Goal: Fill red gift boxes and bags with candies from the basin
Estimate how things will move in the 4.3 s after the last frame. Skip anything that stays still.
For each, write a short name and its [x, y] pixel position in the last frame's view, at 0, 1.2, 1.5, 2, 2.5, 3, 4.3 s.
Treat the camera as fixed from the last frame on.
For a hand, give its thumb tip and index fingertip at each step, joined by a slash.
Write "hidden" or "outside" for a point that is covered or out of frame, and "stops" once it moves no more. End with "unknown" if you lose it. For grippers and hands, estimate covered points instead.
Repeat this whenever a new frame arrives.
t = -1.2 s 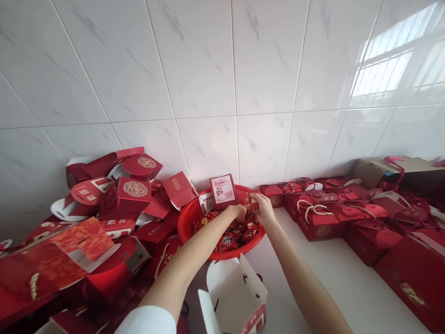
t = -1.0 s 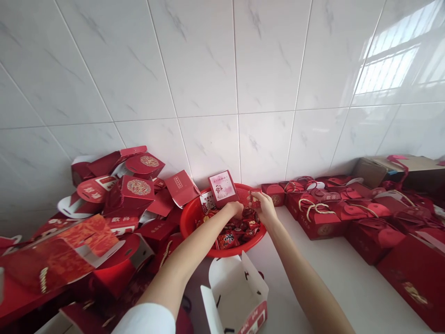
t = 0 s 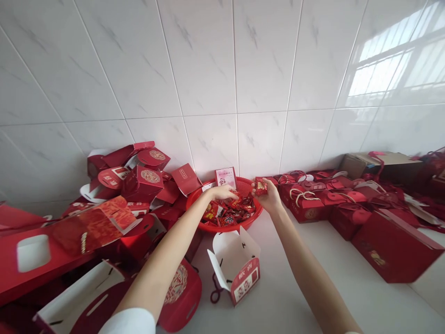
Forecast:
handful of red wrapped candies: [259, 188] [271, 196] [269, 196] [266, 197] [264, 196] [267, 193] [258, 189]
small red-orange wrapped candy: hidden [234, 205] [235, 203] [234, 201] [229, 197] [235, 197] hidden
left hand: [239, 202]/[238, 200] [237, 212]/[238, 207] [236, 208]/[238, 202] [237, 207]/[237, 199] [231, 206]/[234, 197] [235, 198]/[237, 196] [244, 207]/[250, 201]
right hand: [260, 177]/[257, 180] [269, 185]/[267, 186] [267, 185]/[264, 186] [264, 185]/[262, 187] [263, 185]/[261, 187] [266, 183]/[262, 184] [257, 181]/[258, 179]

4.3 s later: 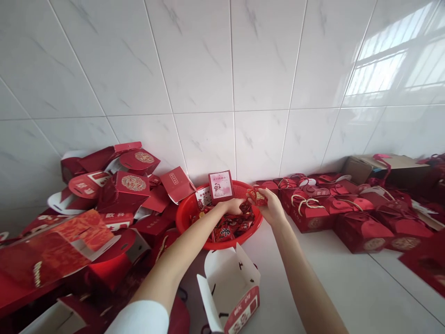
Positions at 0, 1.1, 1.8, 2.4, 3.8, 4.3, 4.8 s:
small red gift box with dark cord handle: [232, 293] [232, 293] [232, 293] [232, 293] [232, 293] [240, 302] [248, 325]
handful of red wrapped candies: [258, 198] [257, 199] [248, 202] [248, 205] [233, 322] [233, 322] hidden
left hand: [242, 215]/[248, 208] [238, 199]/[237, 200] [240, 193]/[240, 197] [236, 197]/[246, 186] [199, 298]/[191, 311] unknown
right hand: [256, 188]/[257, 187] [252, 191]/[256, 190] [248, 192]/[249, 191] [244, 196]/[246, 194] [224, 283]/[219, 281] [251, 296]/[249, 291] outside

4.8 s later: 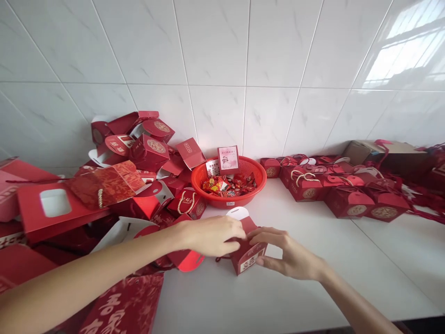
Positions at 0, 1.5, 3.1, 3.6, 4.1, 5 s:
small red gift box with dark cord handle: [247, 247] [257, 237] [318, 222] hidden hidden hidden
red gift box with round gold emblem: [185, 256] [185, 256] [185, 256] [185, 256] [185, 256] [173, 224]
red floral gift bag with gold characters: [125, 304] [125, 304] [125, 304] [125, 304] [125, 304] outside
left hand: [238, 243]/[240, 249] [254, 240]/[257, 220] [280, 224]/[281, 220] unknown
right hand: [255, 262]/[248, 249] [279, 207]/[279, 210] [348, 193]/[348, 185] unknown

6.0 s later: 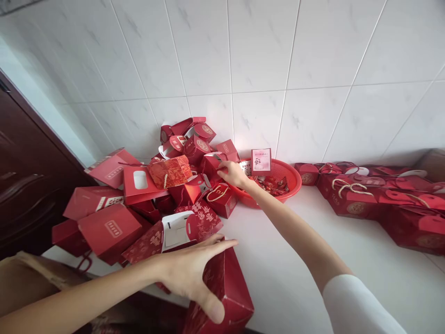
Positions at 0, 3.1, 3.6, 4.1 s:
red floral gift bag with gold characters: [221, 292] [272, 233] [270, 233] [273, 225]
right hand: [218, 170]/[216, 169] [291, 242]/[280, 223] [289, 244]/[280, 224] [286, 241]/[286, 221]

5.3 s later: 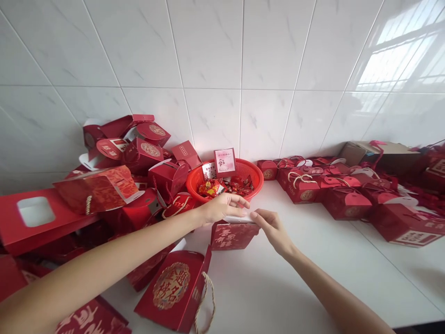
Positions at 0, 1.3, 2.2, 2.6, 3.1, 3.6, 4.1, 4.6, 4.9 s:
handful of red and yellow candy packets: hidden hidden hidden hidden [222, 179] [231, 164] [249, 166] stops
left hand: [251, 215]/[250, 210] [219, 193]/[221, 182] [218, 181]/[216, 179] [221, 186]/[218, 186] [223, 190]/[225, 182] [237, 175]/[237, 165] [222, 180]/[224, 178] [222, 191]/[227, 186] [222, 183]/[227, 183]
right hand: [251, 212]/[254, 228] [249, 157]/[249, 165] [242, 171]/[240, 173] [238, 178]/[236, 178] [238, 177]/[236, 177] [239, 165]/[239, 170] [247, 161]/[250, 163] stops

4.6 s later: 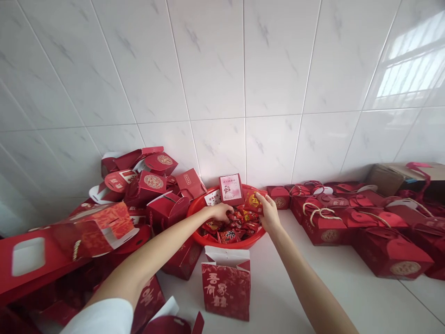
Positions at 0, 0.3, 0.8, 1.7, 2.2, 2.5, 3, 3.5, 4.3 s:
handful of red and yellow candy packets: [255, 199] [254, 201] [255, 200] [257, 197] [258, 198] [256, 199] [259, 200] [260, 220] [258, 221]
small orange wrapped candy: hidden hidden hidden hidden hidden hidden [226, 205] [220, 258] hidden
left hand: [227, 225]/[234, 218] [226, 215]/[233, 215] [233, 218]/[233, 219] [242, 205]/[248, 198] [229, 218]/[239, 213] [235, 224]/[237, 223] [229, 206]/[231, 204] [222, 254]/[229, 259] [223, 258]/[223, 264]
right hand: [254, 192]/[257, 196] [255, 192]/[257, 196] [254, 194]/[257, 195] [252, 193]/[257, 193] [251, 194]/[257, 194] [250, 196]/[255, 194] [250, 202]/[252, 196] [251, 239]/[251, 225] [247, 237]/[247, 220]

